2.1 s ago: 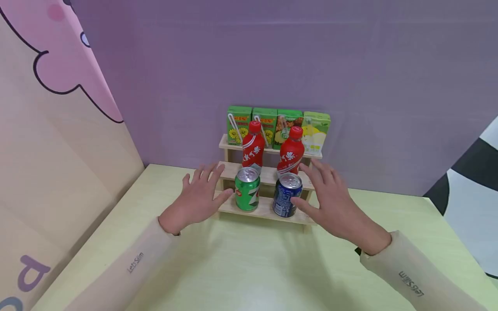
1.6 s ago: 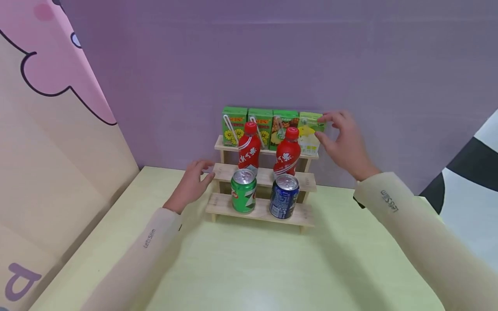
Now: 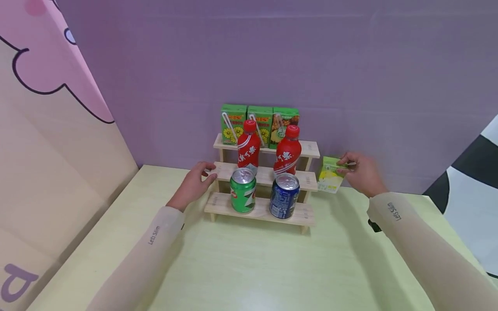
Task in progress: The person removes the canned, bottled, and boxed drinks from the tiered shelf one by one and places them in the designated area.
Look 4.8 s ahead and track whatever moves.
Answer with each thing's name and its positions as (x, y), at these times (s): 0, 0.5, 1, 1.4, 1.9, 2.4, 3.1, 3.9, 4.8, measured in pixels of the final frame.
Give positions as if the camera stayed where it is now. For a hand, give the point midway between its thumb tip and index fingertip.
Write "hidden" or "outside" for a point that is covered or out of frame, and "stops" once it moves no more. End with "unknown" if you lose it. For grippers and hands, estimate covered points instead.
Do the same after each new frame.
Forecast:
pale yellow-green drink carton: (331, 175) (323, 183) stops
green drink carton with brown picture: (283, 125) (283, 125) (283, 125) (283, 125) (283, 126) (283, 126) (334, 134) (359, 175) (343, 190)
right hand: (345, 169) (334, 176) (330, 150) (314, 121) (298, 120) (299, 122) (351, 129) (374, 169) (353, 169)

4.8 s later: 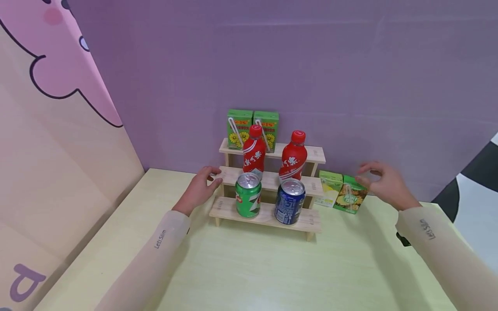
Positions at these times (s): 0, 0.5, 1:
right hand: (360, 175) (330, 142) (282, 125)

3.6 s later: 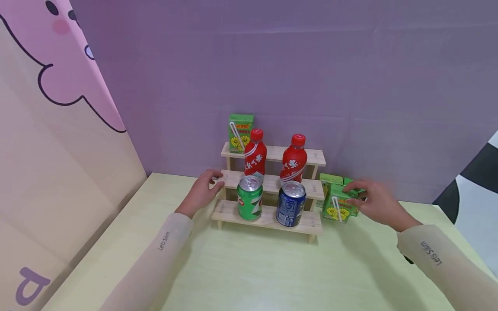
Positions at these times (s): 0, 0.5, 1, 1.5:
right hand: (351, 197) (344, 198) (337, 149) (290, 125)

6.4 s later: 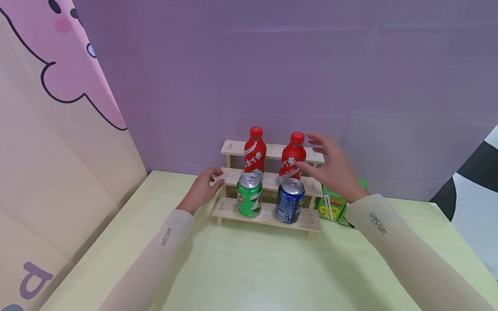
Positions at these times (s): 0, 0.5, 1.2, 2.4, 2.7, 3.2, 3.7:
red drink bottle: (293, 158) (302, 159) (304, 159) (334, 211) (333, 211) (329, 216) (329, 216)
right hand: (309, 151) (313, 147) (313, 140) (344, 196) (339, 190) (311, 164) (265, 144)

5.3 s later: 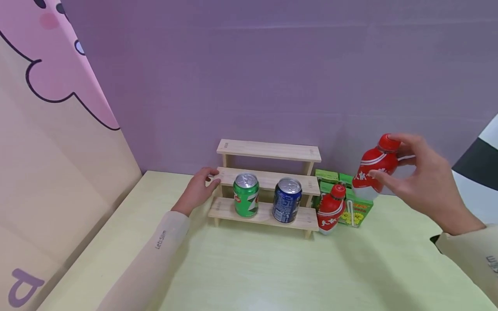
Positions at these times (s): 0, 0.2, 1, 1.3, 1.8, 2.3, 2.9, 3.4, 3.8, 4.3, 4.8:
red drink bottle: (376, 168) (374, 197) (356, 215) (360, 210) stops
blue soda can: (286, 200) (286, 200) (286, 200) (286, 200) (286, 200) (287, 200) (324, 227) (334, 237) (335, 236) (332, 233) (332, 233)
right hand: (385, 157) (386, 186) (367, 206) (370, 202) (319, 197) (293, 195) (331, 223) (341, 233) (341, 227) (316, 213) (259, 191)

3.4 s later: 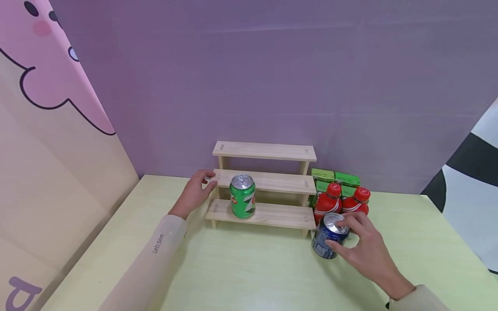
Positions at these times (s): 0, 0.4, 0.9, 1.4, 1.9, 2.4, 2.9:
green 7-Up can: (242, 197) (242, 197) (242, 197) (243, 196) (243, 197) (267, 217) (349, 267)
right hand: (338, 232) (338, 226) (312, 212) (255, 191) (248, 191) (275, 211) (350, 259)

